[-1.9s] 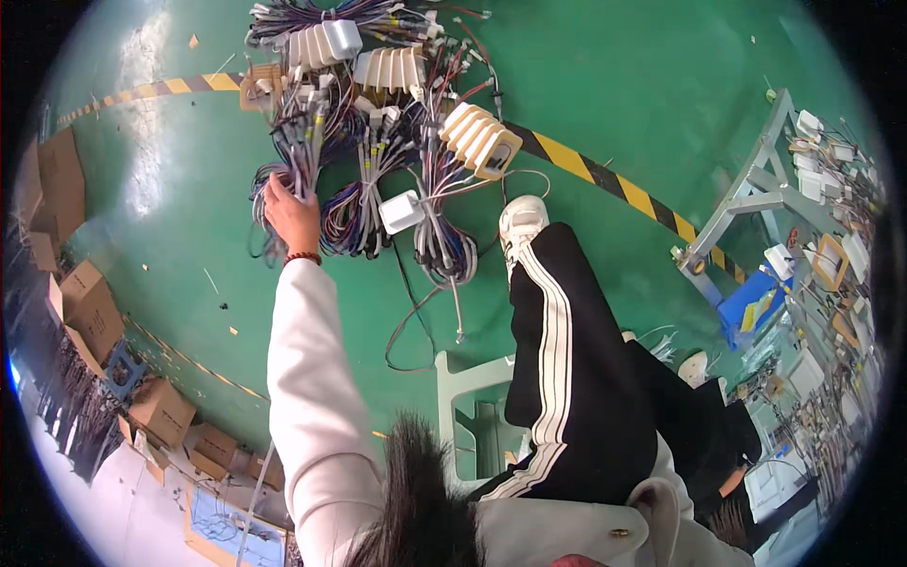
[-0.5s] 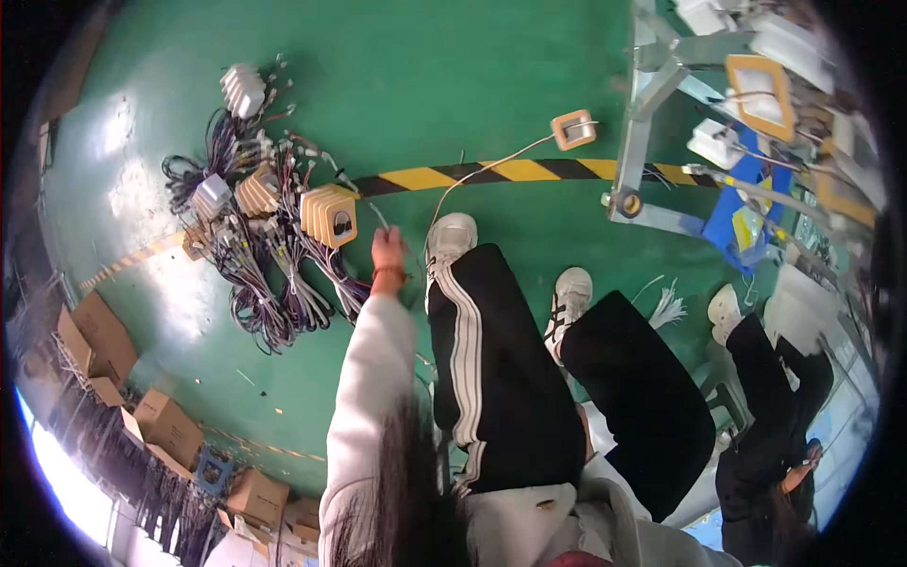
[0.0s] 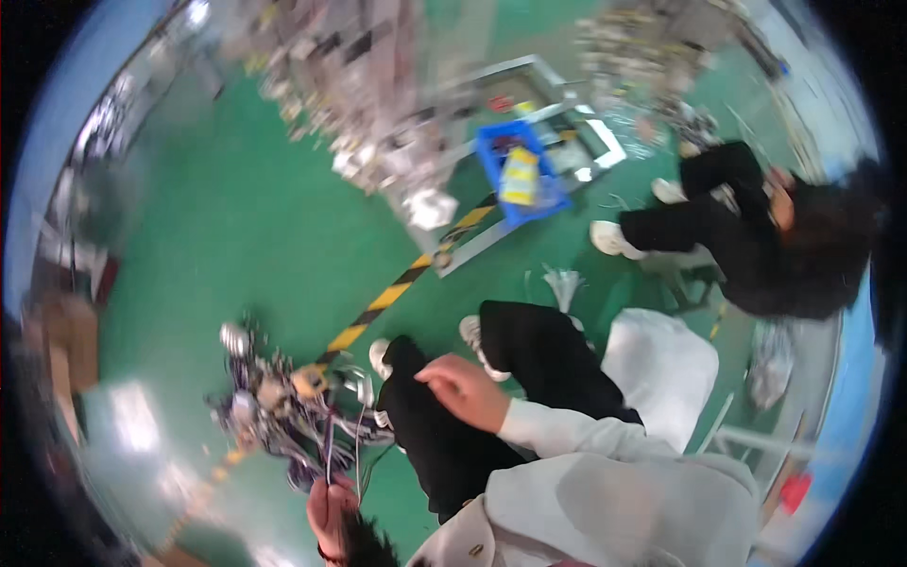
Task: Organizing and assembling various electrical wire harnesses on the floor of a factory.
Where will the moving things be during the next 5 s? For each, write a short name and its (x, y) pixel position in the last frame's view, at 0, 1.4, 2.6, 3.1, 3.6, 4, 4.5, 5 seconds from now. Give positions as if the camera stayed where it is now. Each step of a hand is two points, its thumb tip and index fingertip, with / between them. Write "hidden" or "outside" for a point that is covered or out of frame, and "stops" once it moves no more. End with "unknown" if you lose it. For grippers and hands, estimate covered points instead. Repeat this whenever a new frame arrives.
loose long wire harness: (335, 447) hidden outside outside outside (825, 477) (776, 533) (719, 153)

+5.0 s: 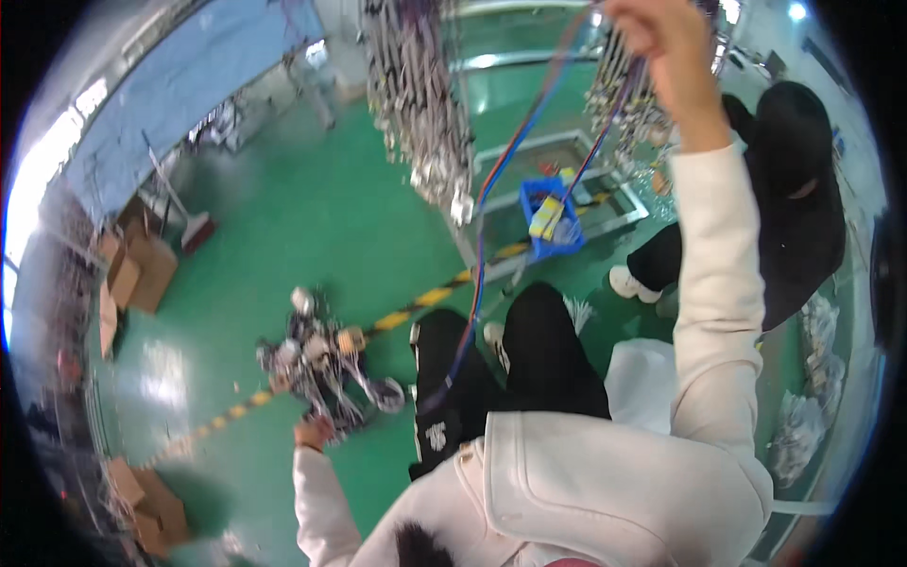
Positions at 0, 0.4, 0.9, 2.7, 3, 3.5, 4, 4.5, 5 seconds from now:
loose long wire harness: (527, 120) (412, 152) outside (404, 156) (405, 161) (444, 238) (505, 174) (529, 106) (529, 106)
left hand: (325, 419)/(322, 419) (435, 260)/(454, 229) unknown
right hand: (628, 1)/(616, 3) (489, 68)/(484, 60) unknown

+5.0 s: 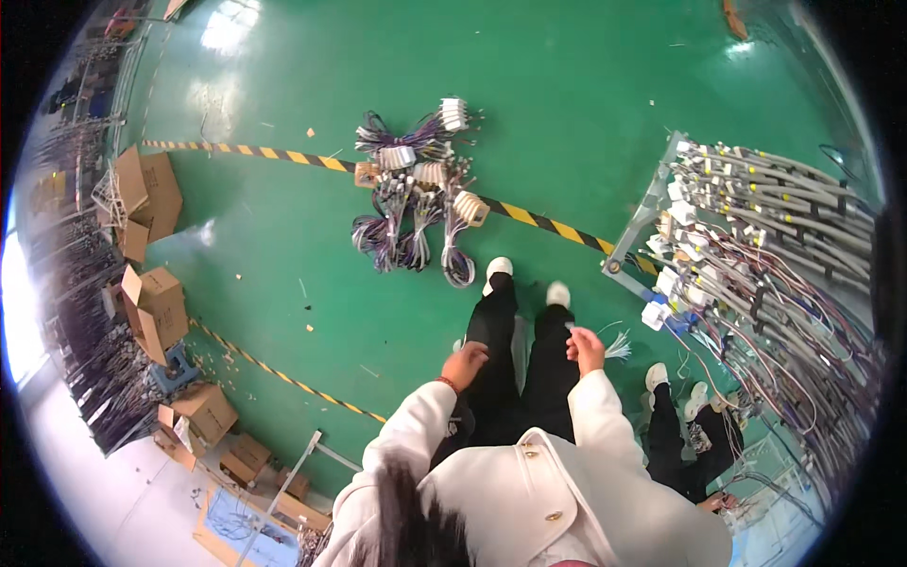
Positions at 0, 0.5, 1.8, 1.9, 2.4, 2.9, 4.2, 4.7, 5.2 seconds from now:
left hand: (482, 356)/(482, 348) (375, 364)/(374, 356) (325, 171)/(329, 171) (333, 164)/(339, 164) (371, 165)/(380, 163) (376, 168)/(388, 161) (367, 172)/(381, 168) (375, 172)/(388, 170) (381, 167)/(383, 170)
right hand: (576, 333)/(573, 332) (504, 285)/(500, 286) (363, 189)/(366, 188) (366, 177)/(372, 174) (383, 171)/(385, 169) (381, 172)/(393, 167) (373, 187)/(378, 178) (384, 184)/(387, 186) (385, 186)/(384, 185)

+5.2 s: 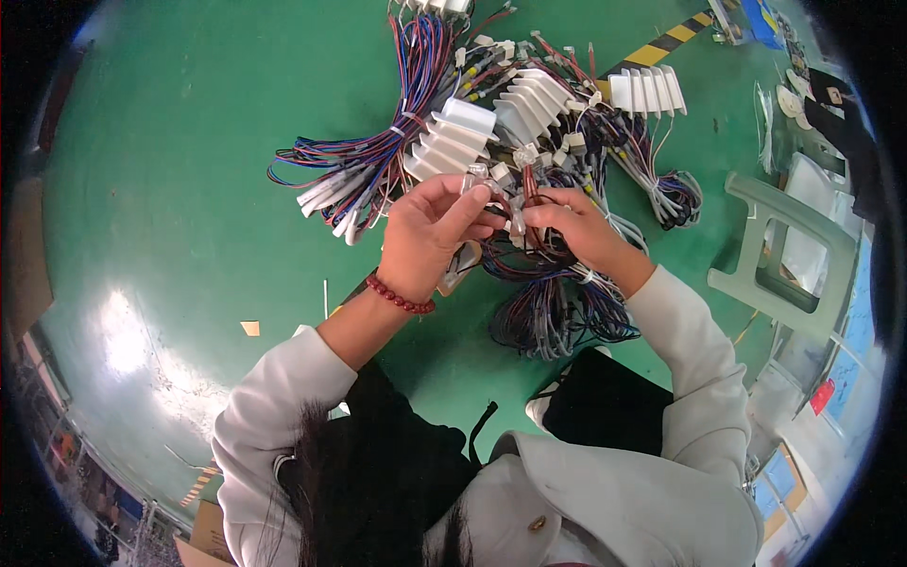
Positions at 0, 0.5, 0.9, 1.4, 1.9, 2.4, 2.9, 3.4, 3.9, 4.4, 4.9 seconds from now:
tied harness bundle with white housings: (553, 255) (568, 246) (564, 248) (546, 243) (527, 299) (493, 327) (443, 380) (450, 358) (437, 363) (446, 370) (453, 370)
tied harness bundle with tan frames: (536, 301) (536, 301) (536, 301) (536, 301) (536, 301) (536, 301) (536, 301) (536, 301) (536, 301) (523, 237) (542, 271)
left hand: (479, 191)/(484, 194) (436, 166)/(473, 173) (493, 268)/(508, 254) (501, 330)/(506, 283) (429, 200)/(426, 138) (440, 221)/(417, 159) (402, 286)/(419, 260) (460, 284)/(478, 224) (378, 350)/(385, 279) (419, 282)/(410, 253) (453, 249)/(442, 212)
right hand: (529, 216)/(513, 221) (517, 233)/(509, 241) (491, 336)/(478, 308) (538, 287)/(560, 226) (548, 309)/(542, 275) (506, 362)/(511, 297) (478, 408)/(459, 356) (481, 381)/(462, 340) (473, 388)/(453, 351) (422, 200)/(428, 162) (510, 211)/(511, 187)

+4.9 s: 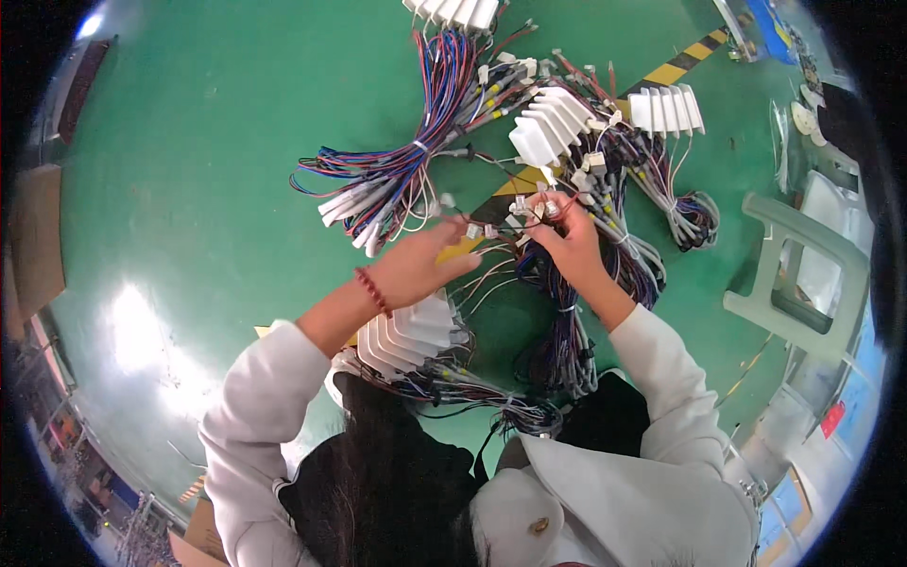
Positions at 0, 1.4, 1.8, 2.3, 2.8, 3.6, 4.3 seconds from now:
tied harness bundle with tan frames: (560, 291) (567, 297) (570, 302) (573, 306) (570, 293) stops
left hand: (472, 266)/(462, 229) (496, 230)/(513, 212) (503, 237)/(511, 209) (503, 258)/(495, 192) (477, 253)/(485, 209) (480, 249)/(506, 211) (519, 236)/(512, 220)
right hand: (530, 229)/(531, 206) (530, 229)/(533, 204) (530, 230)/(532, 206) (525, 242)/(531, 211) (506, 268)/(501, 245) (576, 196)/(586, 178) (594, 230)/(624, 184)

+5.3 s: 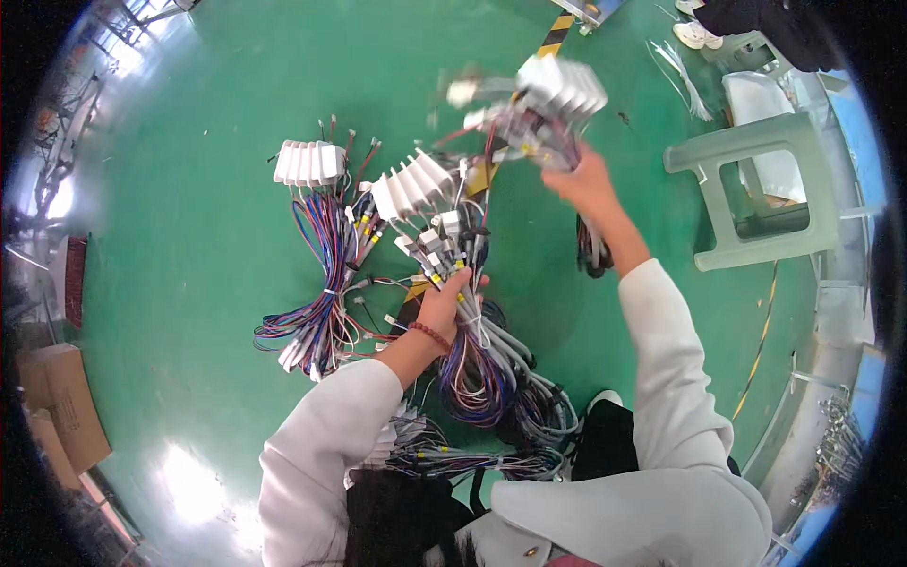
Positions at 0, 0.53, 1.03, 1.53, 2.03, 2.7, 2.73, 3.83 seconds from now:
tied harness bundle with white housings: (456, 283) (418, 323) (467, 346) (476, 366) (477, 366) (482, 369) (484, 370) (444, 410)
tied harness bundle with cream housings: (556, 149) (586, 178) (592, 280) stops
left hand: (467, 272)/(472, 274) (441, 323)/(463, 318) (508, 394)/(510, 366) (507, 412)/(509, 388) (508, 411)/(509, 387) (511, 413)/(516, 393) (512, 415)/(516, 396) (410, 301)/(417, 289)
right hand: (548, 178)/(562, 150) (576, 212)/(596, 189) (551, 148)/(516, 142) (611, 194)/(532, 173) (580, 256)/(562, 177) (610, 237)/(586, 156) (620, 224)/(592, 145) (447, 294)/(428, 271)

